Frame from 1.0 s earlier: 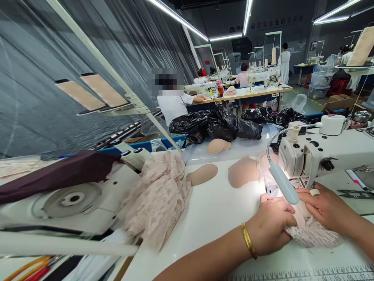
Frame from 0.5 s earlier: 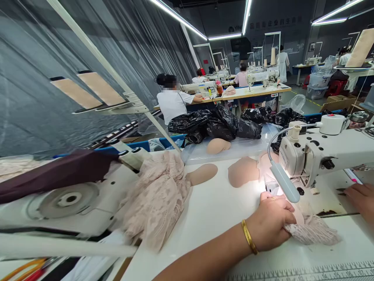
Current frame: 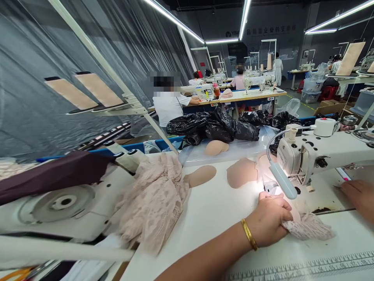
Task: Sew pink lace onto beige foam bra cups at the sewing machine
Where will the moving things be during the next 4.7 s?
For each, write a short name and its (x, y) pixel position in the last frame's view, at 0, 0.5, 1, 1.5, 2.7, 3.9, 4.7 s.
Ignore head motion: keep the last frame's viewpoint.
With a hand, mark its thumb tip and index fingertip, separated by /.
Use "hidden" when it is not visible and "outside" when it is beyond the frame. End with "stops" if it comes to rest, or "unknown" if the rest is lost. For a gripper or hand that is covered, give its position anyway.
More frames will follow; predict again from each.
lace-covered beige bra cup: (303, 220) (299, 221) (297, 221) (303, 222) (289, 209) (285, 200) (286, 204)
left hand: (288, 229)/(290, 231) (287, 229)/(287, 233) (286, 228)/(286, 233) (285, 230)/(286, 232) (270, 209)/(272, 212) (268, 204)/(275, 204) (275, 222)/(281, 211)
right hand: (348, 193)/(341, 193) (306, 198)/(298, 199) (301, 201)/(292, 198) (313, 187)/(310, 187) (301, 206)/(295, 212) (303, 200)/(294, 195) (310, 197)/(303, 201)

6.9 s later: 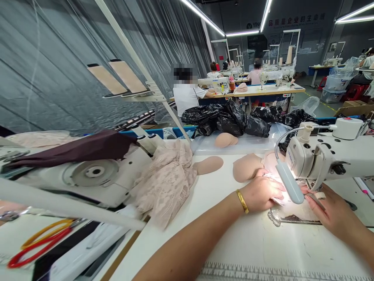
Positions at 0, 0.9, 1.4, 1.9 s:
lace-covered beige bra cup: (283, 194) (281, 190) (279, 185) (275, 176)
left hand: (274, 199)/(278, 205) (282, 209)/(276, 212) (282, 205)/(279, 209) (273, 163)/(274, 157)
right hand: (308, 199)/(302, 193) (307, 215)/(294, 214) (303, 208)/(294, 209) (303, 201)/(295, 199)

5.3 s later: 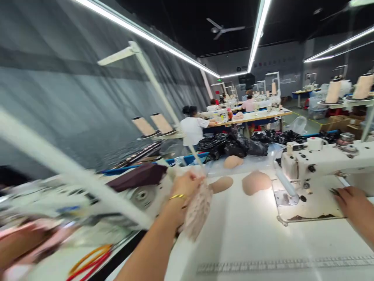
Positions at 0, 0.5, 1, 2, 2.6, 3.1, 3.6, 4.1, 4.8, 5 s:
black thread snips: hidden hidden (304, 227) hidden (357, 204) stops
pink lace piece: hidden (199, 203) (248, 231) (265, 220) (277, 239) (277, 250) (276, 242) (279, 247) (277, 241) (275, 238)
pink lace piece: hidden hidden (200, 210) (221, 222) (223, 222) stops

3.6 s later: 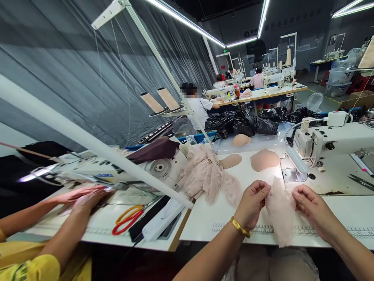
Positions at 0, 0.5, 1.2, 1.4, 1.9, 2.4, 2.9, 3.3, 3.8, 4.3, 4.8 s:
pink lace piece: (281, 211) (283, 214) (281, 210) (279, 207) (281, 205) (280, 214) (285, 221) (263, 166) (269, 176) stops
beige oval foam cup piece: hidden hidden (235, 161) (234, 159) (237, 157) (280, 188) (279, 222) (272, 173) (285, 181) (287, 180) (289, 178)
left hand: (274, 187)/(268, 191) (280, 202)/(269, 201) (252, 170)/(248, 162) (241, 160)/(237, 156) (237, 153)/(235, 150) (276, 192)/(269, 185) (289, 221)/(289, 202) (270, 193)/(269, 196) (285, 190)/(284, 193) (288, 189)/(289, 191) (293, 189)/(289, 190)
right hand: (292, 191)/(292, 199) (282, 195)/(286, 192) (295, 182)/(294, 192) (294, 182)/(295, 193) (293, 181)/(294, 191) (297, 185)/(291, 191) (296, 204)/(288, 206) (294, 186)/(283, 186) (306, 186)/(294, 188) (308, 185)/(299, 189) (306, 185)/(299, 189)

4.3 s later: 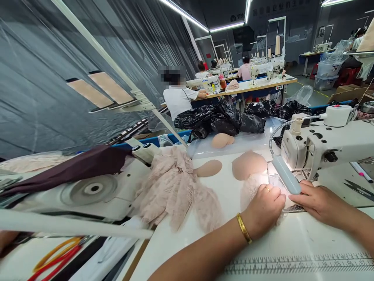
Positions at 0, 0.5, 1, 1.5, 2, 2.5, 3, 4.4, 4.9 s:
pink lace piece: (257, 190) (257, 189) (271, 187) (275, 187) (261, 206) (255, 221) (263, 227) (267, 211) (295, 229)
beige oval foam cup piece: (277, 192) (279, 190) (286, 195) (287, 196) (273, 206) (278, 223) (283, 232) (288, 229) (291, 205)
left hand: (278, 204)/(279, 206) (284, 203)/(279, 204) (286, 194)/(279, 194) (283, 189)/(279, 188) (293, 251)/(289, 237) (249, 208)/(257, 208) (264, 223)/(270, 211) (278, 238)/(282, 217) (273, 220)/(282, 224)
right hand: (301, 198)/(291, 203) (299, 199)/(292, 203) (303, 192)/(300, 199) (303, 192)/(298, 197) (284, 202)/(280, 187) (301, 245)/(302, 214) (297, 226)/(296, 192) (302, 238)/(303, 195) (304, 194)/(293, 203)

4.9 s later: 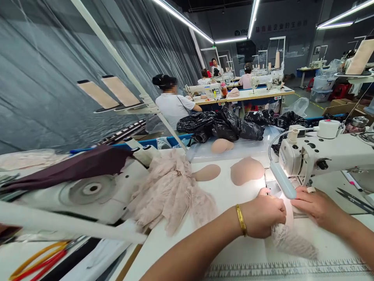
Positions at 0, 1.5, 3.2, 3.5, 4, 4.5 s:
pink lace piece: (291, 237) (290, 220) (288, 205) (282, 202) (276, 190) (277, 189)
beige oval foam cup piece: (288, 212) (290, 206) (285, 197) (282, 205) (286, 206) (288, 203)
left hand: (269, 227)/(279, 231) (265, 213)/(275, 217) (281, 207)/(282, 204) (284, 215)/(286, 204) (274, 210)/(281, 205) (277, 199)/(282, 199)
right hand: (299, 202)/(289, 210) (301, 200)/(290, 201) (303, 194)/(294, 192) (294, 211)/(283, 198) (303, 199)/(289, 197) (303, 192)/(291, 193)

